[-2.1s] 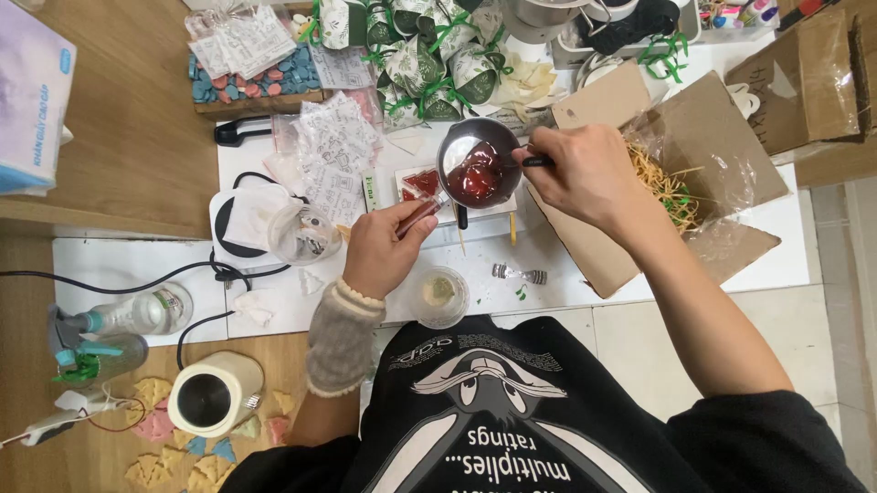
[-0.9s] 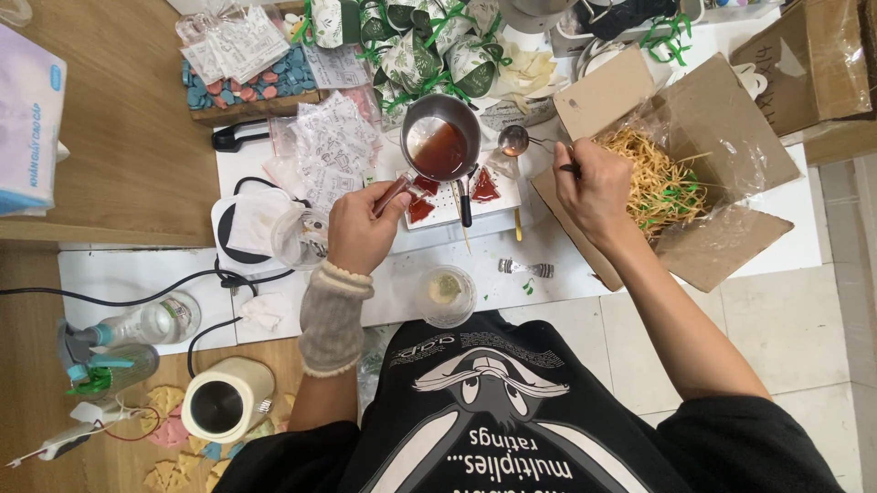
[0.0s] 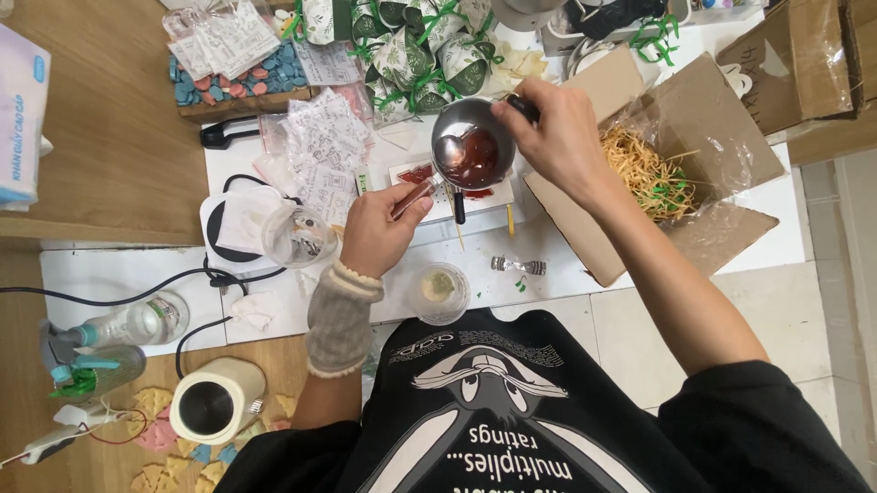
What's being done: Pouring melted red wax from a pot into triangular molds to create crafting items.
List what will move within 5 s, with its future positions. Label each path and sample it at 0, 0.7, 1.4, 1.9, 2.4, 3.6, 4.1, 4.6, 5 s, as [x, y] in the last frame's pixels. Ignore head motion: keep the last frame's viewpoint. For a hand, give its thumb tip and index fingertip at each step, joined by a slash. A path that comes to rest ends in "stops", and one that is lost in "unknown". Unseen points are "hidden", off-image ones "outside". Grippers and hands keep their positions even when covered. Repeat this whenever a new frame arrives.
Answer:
small steel pot with wooden handle: [473, 142] [476, 150] [476, 150] [477, 151] [476, 150] [439, 146] stops
small metal spoon with wire handle: [478, 148] [463, 166] [462, 166] [463, 167] [462, 166] [428, 165] stops
black tweezers: [523, 107] [547, 146] [525, 157] [532, 153] [542, 148] [524, 183] [531, 172] [535, 165] [535, 164]
left hand: [427, 201]/[423, 197] [432, 202]/[427, 198] [435, 203]/[430, 202] [435, 203]/[430, 201] [434, 203]/[429, 197] [404, 204]/[405, 200] stops
right hand: [496, 104]/[522, 112] [553, 144]/[549, 135] [519, 159]/[522, 151] [524, 151]/[527, 144] [546, 143]/[542, 142] [524, 188]/[521, 181] [533, 176]/[531, 172] [533, 165]/[535, 158] [533, 166]/[535, 161]

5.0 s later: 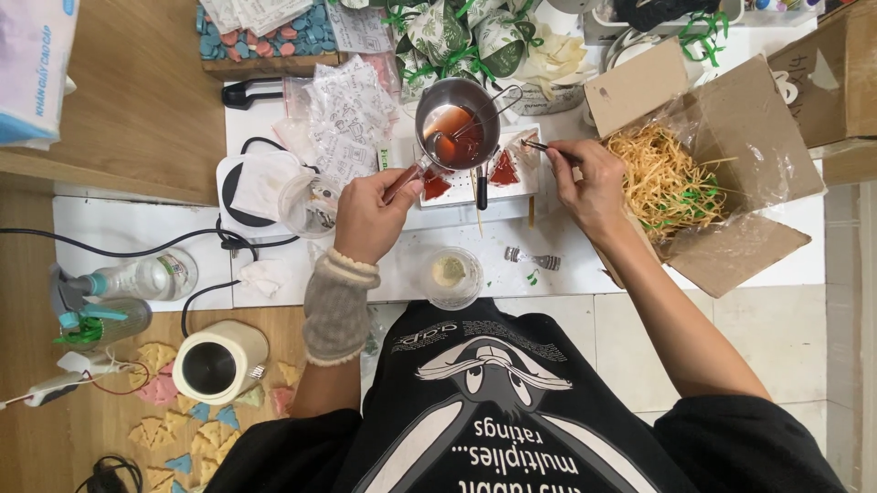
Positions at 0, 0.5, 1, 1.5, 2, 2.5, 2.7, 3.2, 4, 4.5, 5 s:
small steel pot with wooden handle: [456, 123] [457, 125] [457, 124] [459, 124] [460, 126] [458, 126] [449, 129] [333, 189] outside outside outside
small metal spoon with wire handle: [444, 142] [445, 144] [445, 143] [446, 143] [447, 145] [445, 144] [437, 148] [333, 211] outside outside outside
black tweezers: [552, 149] [548, 165] [553, 154] [557, 140] [559, 140] [561, 142] [579, 142] [557, 140] [227, 381] [262, 349] [273, 354]
left hand: [418, 185]/[415, 179] [418, 185]/[415, 179] [419, 185]/[420, 182] [418, 185]/[416, 179] [421, 185]/[417, 182] [419, 186]/[415, 180] [410, 190]/[408, 187] [323, 265]/[324, 264] outside outside outside
right hand: [551, 152]/[553, 145] [543, 168]/[543, 162] [552, 155]/[551, 151] [558, 137]/[557, 132] [561, 136]/[559, 134] [565, 137]/[563, 136] [582, 135]/[583, 134] [571, 124]/[556, 131] [213, 371]/[223, 369] [275, 375]/[248, 344] [282, 372]/[264, 353]

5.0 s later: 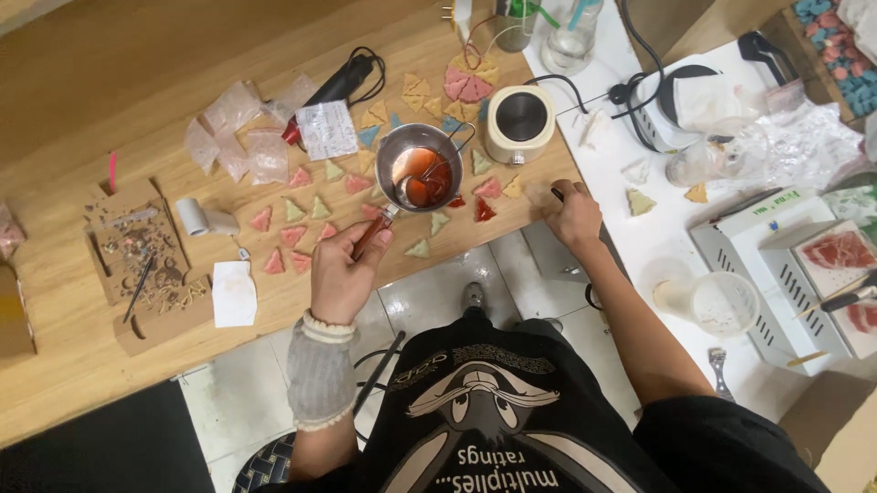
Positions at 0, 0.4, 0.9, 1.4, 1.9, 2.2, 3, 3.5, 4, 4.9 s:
small steel pot with wooden handle: [418, 167] [536, 159] [759, 202] [834, 225] [835, 233] [839, 237] [848, 251] outside outside outside
small metal spoon with wire handle: [415, 188] [523, 178] [736, 213] [806, 234] [807, 240] [810, 243] [818, 255] outside outside outside
black tweezers: [559, 194] [729, 234] [869, 348] [840, 328] [791, 359] [793, 353] outside outside [754, 435] outside
clear triangular plastic mold: [540, 196] [689, 214] [846, 321] [834, 307] [812, 316] [812, 316] [812, 316] hidden hidden hidden
black makeup brush: [852, 296] [852, 296] [852, 296] [852, 296] [852, 296] [809, 323] outside [753, 441] [765, 421] outside
thin wooden stick: hidden hidden hidden hidden hidden hidden outside [725, 414] [727, 376] [866, 432]
left hand: [386, 233]/[383, 225] [484, 215]/[481, 208] [683, 234]/[666, 227] [750, 241]/[734, 231] [750, 237]/[738, 227] [753, 240]/[740, 230] [763, 249]/[749, 236] [820, 289]/[803, 277] [839, 316]/[824, 301] [830, 314]/[814, 301]
right hand: [545, 210]/[555, 186] [679, 235]/[712, 216] [822, 324]/[862, 341] [807, 307]/[839, 335] [777, 335]/[827, 358] [793, 344]/[832, 347] outside [738, 468]/[755, 470] [749, 432]/[775, 418] outside

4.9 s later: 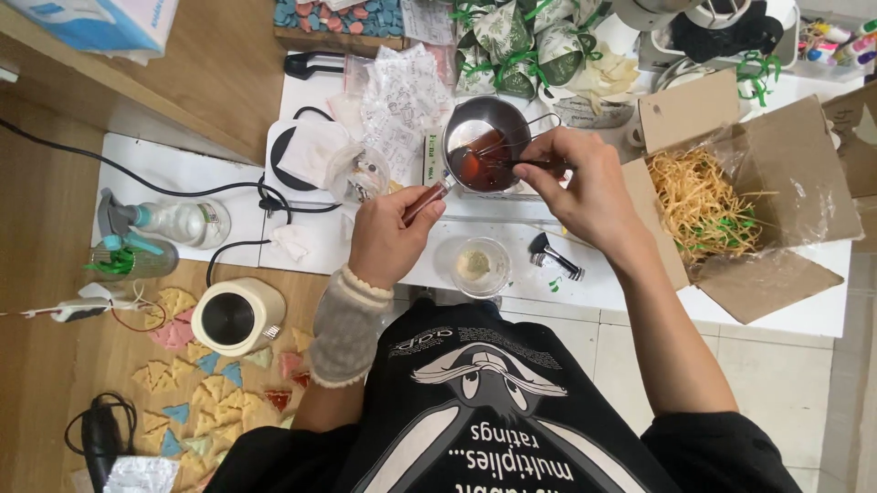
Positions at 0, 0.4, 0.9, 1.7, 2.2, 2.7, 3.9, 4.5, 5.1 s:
small steel pot with wooden handle: [486, 144] [485, 145] [489, 147] [490, 150] [491, 149] [486, 148] [439, 136] [444, 134] [498, 130]
small metal spoon with wire handle: [477, 163] [473, 164] [476, 166] [477, 167] [479, 167] [475, 168] [430, 156] [435, 154] [488, 149]
black tweezers: [532, 163] [524, 160] [527, 164] [527, 161] [558, 145] [548, 163] [535, 190] [537, 176] [619, 116]
left hand: [439, 203]/[436, 197] [439, 203]/[437, 199] [444, 204]/[440, 199] [445, 205]/[440, 204] [445, 204]/[440, 202] [440, 205]/[436, 200] [402, 195]/[397, 198] [405, 194]/[401, 193] [448, 186]/[444, 178]
right hand: [517, 172]/[529, 161] [505, 165]/[517, 162] [510, 171]/[521, 165] [514, 171]/[525, 164] [543, 147]/[552, 148] [531, 166]/[540, 165] [529, 192]/[538, 190] [531, 174]/[540, 176] [604, 102]/[592, 127]

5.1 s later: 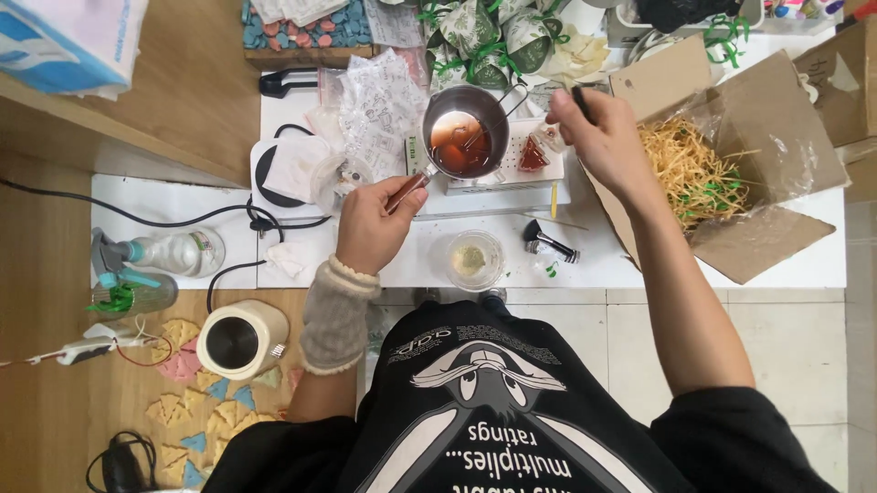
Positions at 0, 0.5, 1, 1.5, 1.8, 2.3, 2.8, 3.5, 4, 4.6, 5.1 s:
small steel pot with wooden handle: [465, 131] [514, 109] [523, 113] [526, 113] [529, 110] [534, 108] [517, 99] [506, 95] [517, 101] [535, 105] [528, 104]
small metal spoon with wire handle: [458, 151] [505, 129] [521, 127] [518, 121] [528, 126] [531, 127] [561, 125] [573, 123] [565, 105] [538, 117] [537, 121]
black tweezers: [581, 103] [599, 85] [586, 85] [630, 68] [596, 100] [609, 96] [650, 102] [619, 144] [671, 109] [600, 112] [620, 100]
left hand: [422, 191]/[419, 184] [457, 160]/[458, 148] [465, 157]/[463, 147] [471, 157]/[467, 145] [473, 155]/[469, 143] [477, 150]/[473, 139] [466, 139]/[462, 133] [459, 135]/[456, 131] [469, 143]/[464, 139] [476, 146]/[476, 138] [475, 145]/[469, 141]
right hand: [564, 92]/[557, 117] [569, 82]/[597, 105] [571, 79]/[586, 99] [604, 73]/[598, 102] [581, 92]/[597, 113] [593, 89]/[607, 114] [631, 87]/[640, 119] [607, 122]/[626, 146] [653, 87]/[659, 126] [583, 95]/[600, 119] [604, 85]/[614, 114]

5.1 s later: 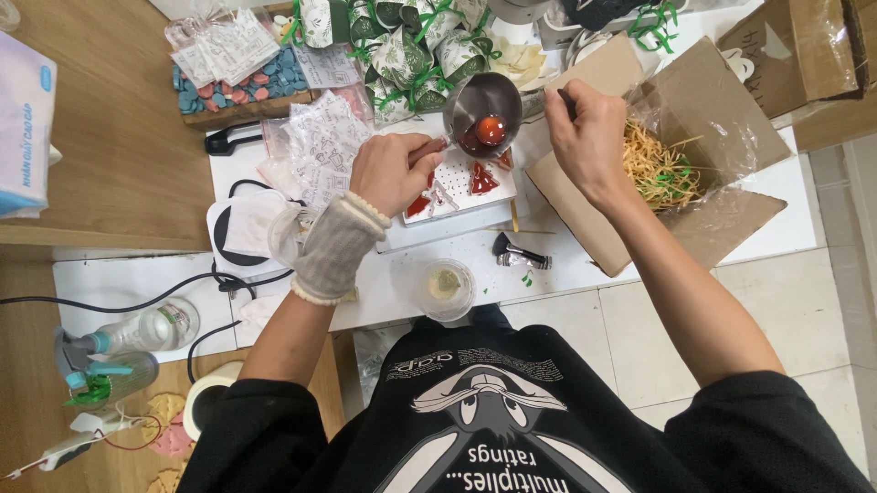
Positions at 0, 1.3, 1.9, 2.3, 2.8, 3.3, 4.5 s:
small steel pot with wooden handle: [482, 114] [446, 111] [444, 120] [426, 135] [418, 147] [384, 135] [422, 147]
small metal spoon with wire handle: [493, 129] [507, 129] [454, 135] [431, 148] [430, 158] [443, 171] [425, 160]
black tweezers: [567, 101] [576, 118] [518, 113] [490, 124] [494, 123] [501, 148] [477, 143]
left hand: [437, 158]/[432, 155] [408, 154]/[404, 149] [399, 172]/[397, 156] [382, 186]/[380, 171] [378, 195]/[376, 185] [352, 184]/[353, 172] [379, 197]/[379, 189]
right hand: [550, 89]/[565, 115] [559, 103]/[575, 130] [500, 104]/[522, 125] [470, 114]/[490, 130] [472, 114]/[490, 138] [481, 137]/[497, 154] [460, 133]/[484, 151]

